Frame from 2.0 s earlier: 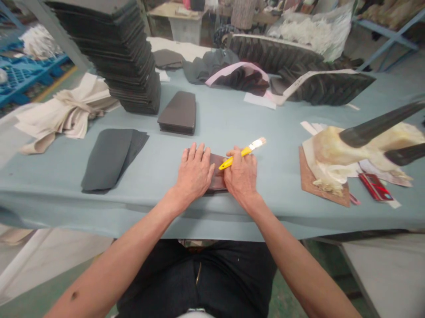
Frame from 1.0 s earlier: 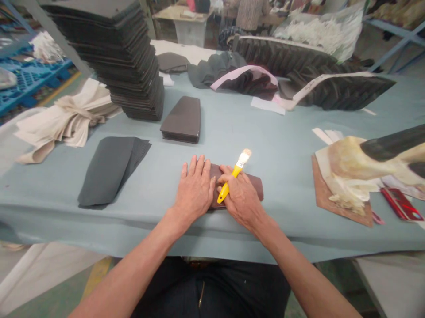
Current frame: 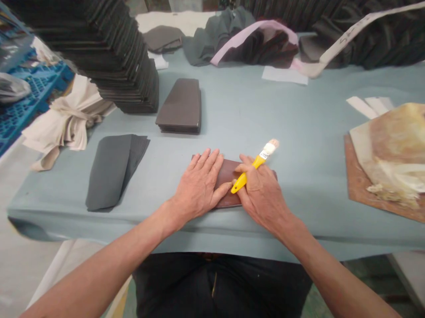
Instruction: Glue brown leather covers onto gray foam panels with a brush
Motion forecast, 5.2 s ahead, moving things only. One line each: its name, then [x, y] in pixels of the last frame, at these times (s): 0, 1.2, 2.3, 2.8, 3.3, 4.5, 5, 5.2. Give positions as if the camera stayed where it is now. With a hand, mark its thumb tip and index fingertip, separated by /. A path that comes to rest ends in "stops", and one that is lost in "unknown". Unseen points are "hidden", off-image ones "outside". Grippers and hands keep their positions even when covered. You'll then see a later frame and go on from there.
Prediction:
yellow-handled glue brush: [256, 165] [253, 165] [263, 166] [267, 165] [269, 166] [247, 242] [247, 236] [283, 183]
left hand: [229, 184]/[222, 157] [215, 173]/[210, 152] [215, 174]/[213, 153] [239, 182]/[237, 159] [217, 175]/[211, 152] [208, 171]/[205, 150] stops
right hand: [239, 182]/[235, 173] [238, 179]/[235, 169] [247, 180]/[242, 170] [250, 180]/[244, 169] [253, 181]/[246, 169] [220, 261]/[219, 258] [218, 253]/[218, 252] [247, 194]/[249, 186]

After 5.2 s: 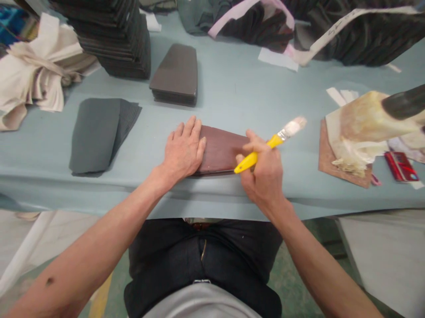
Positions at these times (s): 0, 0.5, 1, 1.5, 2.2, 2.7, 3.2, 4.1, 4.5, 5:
yellow-handled glue brush: [271, 145] [257, 135] [259, 133] [292, 149] [286, 139] [293, 132] [295, 143] [349, 142] [327, 168] [313, 166]
brown leather-covered foam panel: [220, 151] [220, 151] [220, 151] [220, 151] [220, 151] [227, 146] [231, 142] [230, 142] [226, 175] [229, 178]
left hand: [202, 140]/[199, 122] [222, 155]/[218, 132] [210, 188]/[222, 176] [226, 153]/[229, 131] [227, 150]/[221, 125] [245, 172]/[241, 125] [251, 166]/[251, 119] [192, 131]/[187, 131] [173, 179]/[181, 178] [175, 178]/[179, 173]
right hand: [239, 158]/[241, 150] [241, 147]/[237, 139] [244, 145]/[239, 137] [270, 148]/[275, 147] [262, 146]/[269, 141] [266, 132]/[276, 130] [269, 136]/[279, 138] [272, 160]/[294, 168] [266, 183]/[291, 186] [265, 180]/[288, 182]

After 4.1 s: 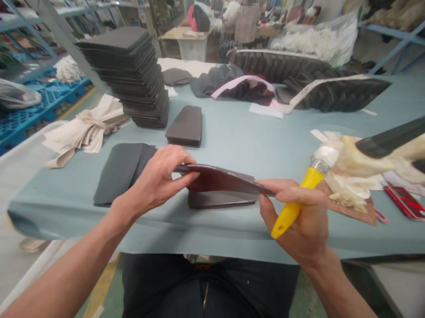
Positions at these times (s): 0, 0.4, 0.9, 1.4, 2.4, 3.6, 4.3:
yellow-handled glue brush: [307, 187] [306, 205] [299, 203] [293, 201] [289, 202] [290, 197] [307, 202]
brown leather-covered foam panel: [226, 180] [225, 208] [229, 211] [233, 200] [232, 212] [232, 190] [237, 194]
left hand: [196, 172]/[193, 172] [179, 212]/[185, 211] [180, 210]/[184, 207] [193, 199]/[192, 199] [187, 211]/[185, 215] [199, 191]/[201, 193] [224, 198]/[219, 209]
right hand: [258, 197]/[271, 206] [260, 218]/[279, 221] [261, 214]/[280, 217] [262, 207]/[277, 209] [262, 211]/[278, 211] [264, 201]/[276, 199] [278, 194]/[290, 194]

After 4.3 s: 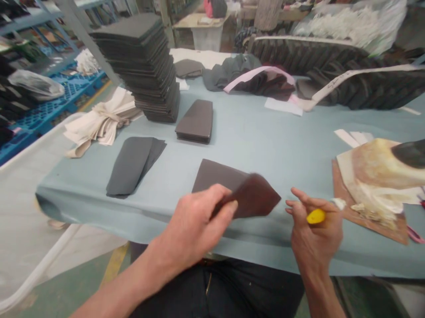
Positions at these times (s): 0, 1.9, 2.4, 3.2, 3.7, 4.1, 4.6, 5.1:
yellow-handled glue brush: [325, 212] hidden [312, 211] [313, 212] [304, 216] [296, 209] [296, 203] [301, 202]
brown leather-covered foam panel: [247, 198] [199, 111] [197, 116] stops
gray foam panel: [222, 179] [222, 179] [222, 179] [222, 179] [235, 188] [240, 188] [242, 185] [237, 184]
left hand: [232, 201]/[227, 212] [187, 121]/[194, 119] [183, 130]/[191, 128] [190, 167]/[186, 153] [200, 191]/[195, 176] [204, 204]/[192, 174] [206, 200]/[194, 172] [211, 203]/[198, 171]

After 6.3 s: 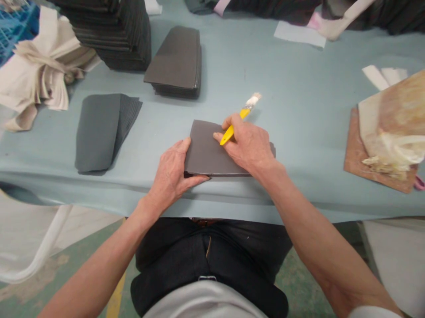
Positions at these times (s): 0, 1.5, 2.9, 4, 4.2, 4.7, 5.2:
yellow-handled glue brush: [240, 118] [242, 119] [241, 119] [244, 125] stops
left hand: [207, 178]/[192, 139] [214, 183]/[203, 144] [229, 197]/[227, 183] [232, 188]/[230, 189] [232, 187]/[229, 191] [233, 186]/[229, 194] [231, 186]/[228, 195]

